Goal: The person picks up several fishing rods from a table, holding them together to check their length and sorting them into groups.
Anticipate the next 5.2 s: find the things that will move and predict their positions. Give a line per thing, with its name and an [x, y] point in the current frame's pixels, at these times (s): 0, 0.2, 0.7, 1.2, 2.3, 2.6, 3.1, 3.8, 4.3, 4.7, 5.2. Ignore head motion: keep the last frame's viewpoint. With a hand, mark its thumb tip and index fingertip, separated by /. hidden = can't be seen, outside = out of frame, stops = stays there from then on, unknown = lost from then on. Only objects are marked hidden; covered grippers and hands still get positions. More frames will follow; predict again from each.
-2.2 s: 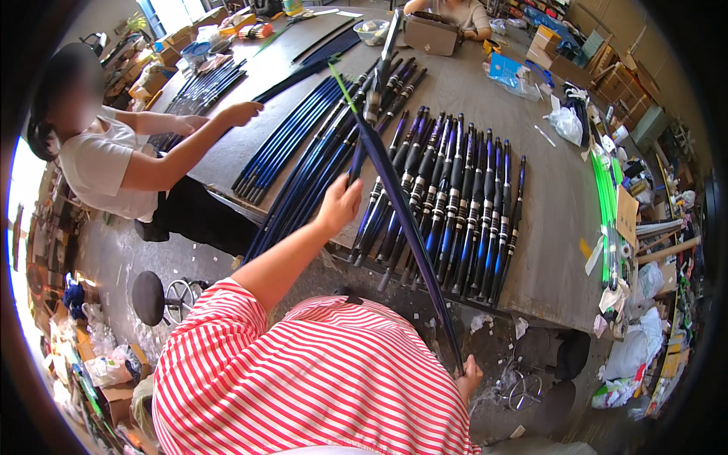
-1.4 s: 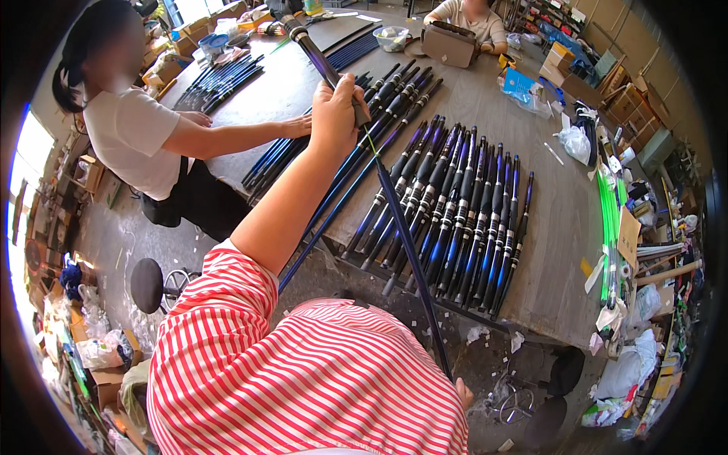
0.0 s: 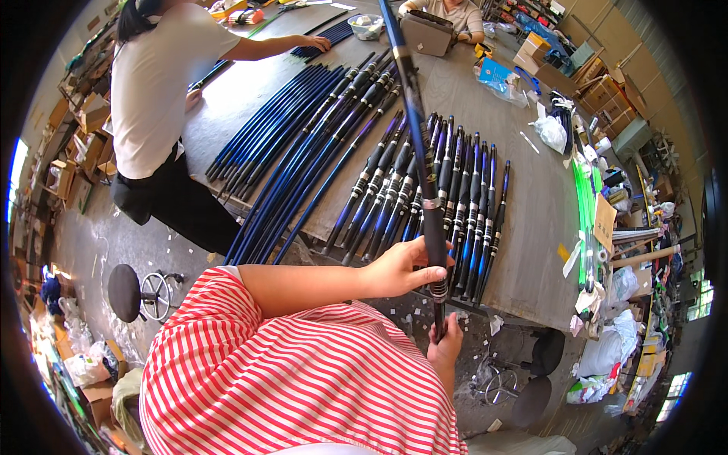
black and purple rod handle section: [430, 205] [413, 227] [451, 286] [471, 308] [595, 283] [585, 288] [551, 258] [406, 91] [384, 92] stops
blue rod section with green tip: [398, 45] [354, 91] [362, 202] [366, 259] [436, 288] [427, 285] [422, 294] [320, 193] [310, 200] stops
blue rod section with green tip: hidden hidden hidden hidden hidden hidden hidden hidden hidden [286, 129] [397, 127]
left hand: [443, 276]/[449, 248] [404, 206]/[413, 191] [381, 214]/[393, 214] [368, 249]/[361, 266] [300, 273]/[291, 288] [281, 273]/[282, 265] [365, 307]/[345, 308] [312, 218]/[299, 228] [306, 199]/[297, 199] [270, 176]/[262, 175] [412, 240]/[412, 246]
right hand: [459, 318]/[441, 321] [466, 334]/[455, 345] [519, 340]/[509, 328] [556, 335]/[546, 324] [571, 285]/[565, 277] [550, 286]/[545, 278] [505, 251]/[491, 270] [448, 283]/[438, 281] [461, 315]/[451, 315] [455, 322]/[446, 323] [431, 257]/[436, 241]

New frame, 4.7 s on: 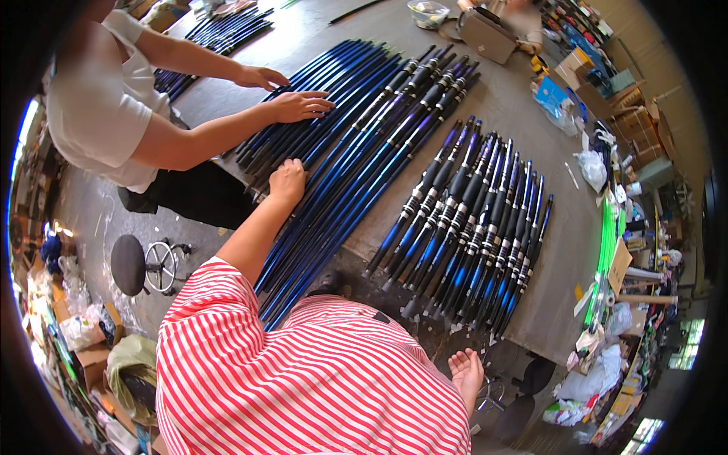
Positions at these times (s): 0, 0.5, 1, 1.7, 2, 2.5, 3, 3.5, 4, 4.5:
black and purple rod handle section: [413, 199] [413, 199] [413, 199] [472, 33] outside outside outside [500, 158] [459, 255] [492, 334]
blue rod section with green tip: [330, 119] [477, 161] [582, 211] [460, 245] [436, 238] [446, 248] [444, 258] outside [407, 122] [419, 235]
left hand: [306, 172]/[296, 169] [469, 289]/[465, 292] [379, 259]/[369, 242] [445, 137]/[462, 149] [460, 61]/[469, 83] [484, 92]/[482, 104] [499, 106]/[494, 115] [511, 342]/[523, 312] [438, 170]/[450, 170] [406, 211]/[437, 223]
right hand: [477, 352]/[468, 351] [485, 313]/[489, 292] [506, 359]/[483, 360] [468, 387]/[452, 400] [455, 388]/[449, 402] [458, 385]/[453, 399] [462, 388]/[449, 400] [498, 356]/[478, 343] [514, 376]/[502, 368] [536, 379]/[528, 370]

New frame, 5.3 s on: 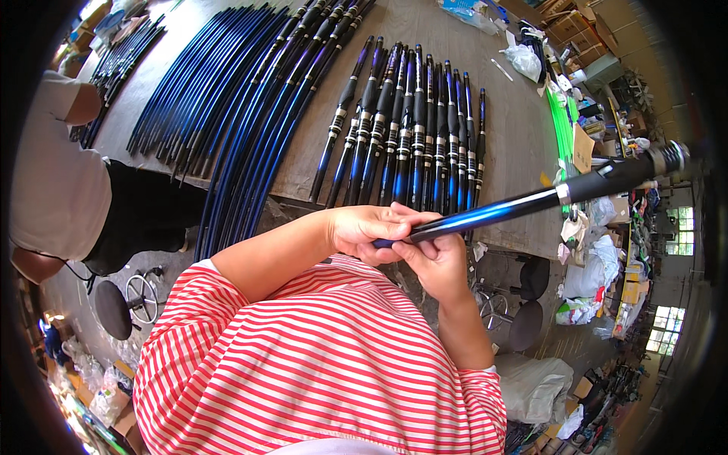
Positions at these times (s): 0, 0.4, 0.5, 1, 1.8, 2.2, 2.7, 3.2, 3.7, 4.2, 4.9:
black and purple rod handle section: [563, 193] [581, 196] [583, 209] [543, 204] [443, 61] [351, 41] [361, 33] stops
blue rod section with green tip: [387, 241] [432, 220] [436, 224] [400, 223] [324, 193] [287, 184] [286, 168] stops
black and purple rod handle section: [338, 119] [338, 119] [338, 119] [338, 119] [338, 119] [338, 119] [338, 119] [338, 119] [338, 119] [330, 117] outside
blue rod section with green tip: hidden hidden hidden hidden hidden hidden [229, 91] [239, 88] [455, 53] [528, 138] [385, 168]
left hand: [403, 221]/[429, 239] [323, 235]/[306, 251] [284, 237]/[270, 252] [337, 236]/[334, 210] [296, 227]/[282, 240] [285, 200]/[275, 208] [215, 168]/[212, 168] [221, 147]/[224, 160] [425, 240]/[429, 223] [315, 179]/[306, 185] outside
right hand: [402, 243]/[408, 215] [531, 202]/[530, 198] [540, 207]/[539, 203] [507, 193]/[501, 205] [459, 218]/[445, 212] [471, 268]/[462, 266] [469, 266]/[460, 265] [441, 262]/[433, 261] [443, 199]/[449, 180] [501, 273]/[486, 271] [479, 299]/[482, 313]

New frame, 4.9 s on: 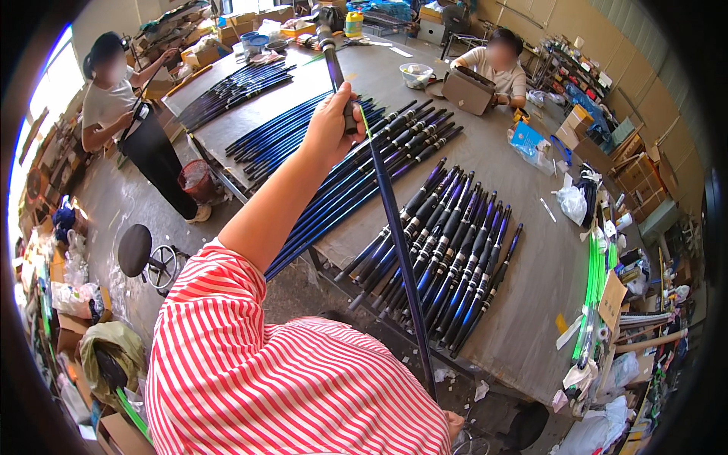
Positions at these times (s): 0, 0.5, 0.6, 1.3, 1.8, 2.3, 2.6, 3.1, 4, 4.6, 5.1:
black and purple rod handle section: [326, 43] [305, 45] [312, 41] [324, 35] [356, 48] [413, 216] [418, 267] [459, 338] [558, 292] [604, 317] [573, 329]
blue rod section with green tip: [405, 262] [395, 264] [396, 265] [403, 264] [415, 269] [367, 75] [362, 149] [375, 247] [383, 303] [444, 310] [420, 291]
left hand: [346, 85]/[356, 98] [343, 85]/[347, 99] [349, 90]/[353, 104] [367, 96]/[367, 111] [390, 133]/[390, 141] [426, 281]/[434, 268] [366, 166]/[380, 163] [356, 211]/[383, 235] [404, 281]/[409, 317] [379, 289]/[361, 310] [339, 278]/[352, 259]
right hand: [442, 406]/[440, 423] [437, 406]/[436, 421] [437, 405]/[435, 420] [440, 402]/[437, 411] [446, 391]/[432, 393] [449, 352]/[435, 349] [469, 381]/[463, 378] [519, 389]/[512, 378] [416, 303]/[426, 290] [507, 313]/[525, 304] [533, 314]/[533, 313]

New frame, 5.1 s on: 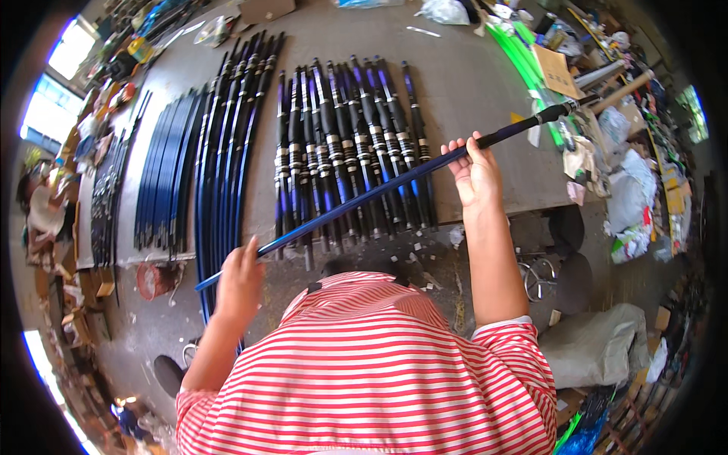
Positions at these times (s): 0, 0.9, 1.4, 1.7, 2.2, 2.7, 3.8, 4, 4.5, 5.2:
black and purple rod handle section: [532, 121] [353, 55] [262, 80] [264, 72] stops
blue rod section with green tip: [336, 213] [279, 230] [238, 230] [238, 220] stops
bundle of blue rod sections: hidden [181, 177] [181, 177] [181, 177] [181, 177] [181, 162] [184, 158] [178, 156] [224, 127] [466, 140]
left hand: [263, 268]/[255, 244] [269, 284]/[270, 303] [241, 252]/[236, 262] [206, 233]/[194, 234] [192, 223]/[168, 212] [186, 220]/[175, 215] [187, 221]/[182, 217] [181, 222]/[180, 215] [213, 227]/[217, 215] [482, 214]/[480, 208]
right hand: [473, 138]/[473, 136] [382, 142]/[364, 149] [443, 209]/[431, 212] [444, 228]/[435, 232] [441, 246]/[431, 248] [443, 264]/[434, 265] [441, 276]/[433, 278] [436, 280]/[429, 281] [414, 234]/[405, 235] [484, 212]/[481, 198]

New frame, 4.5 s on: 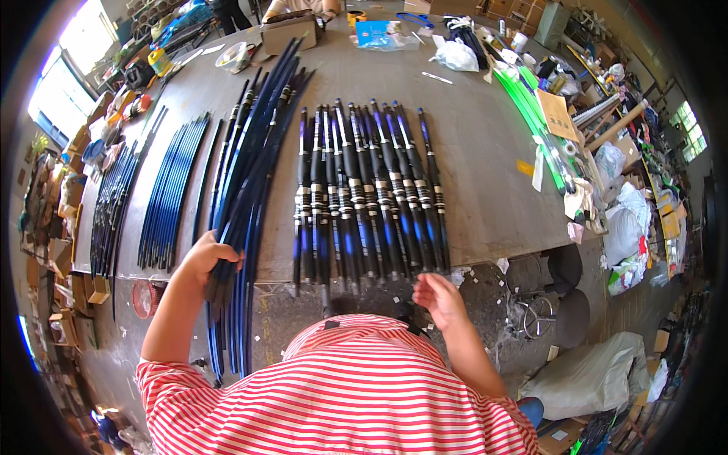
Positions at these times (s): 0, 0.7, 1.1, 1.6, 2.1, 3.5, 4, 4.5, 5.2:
bundle of blue rod sections: [253, 159] [476, 187] [479, 185] [480, 197] stops
bundle of blue rod sections: [182, 188] [182, 188] [182, 188] [182, 188] [182, 188] [187, 186] [378, 147] [499, 197] [500, 195]
left hand: [236, 258]/[240, 247] [489, 257]/[487, 252] [499, 256]/[483, 258] [255, 242]/[249, 239] [194, 253]/[159, 251] [188, 254]/[186, 254] [366, 268]/[364, 262] [513, 289]/[501, 279] [336, 286]/[333, 282]
right hand: [430, 276]/[421, 277] [493, 255]/[489, 242] [502, 264]/[497, 255] [502, 264]/[511, 252] [487, 302]/[498, 293] [464, 332]/[481, 318] [426, 268]/[435, 246] [494, 263]/[497, 248] [530, 255]/[528, 249]

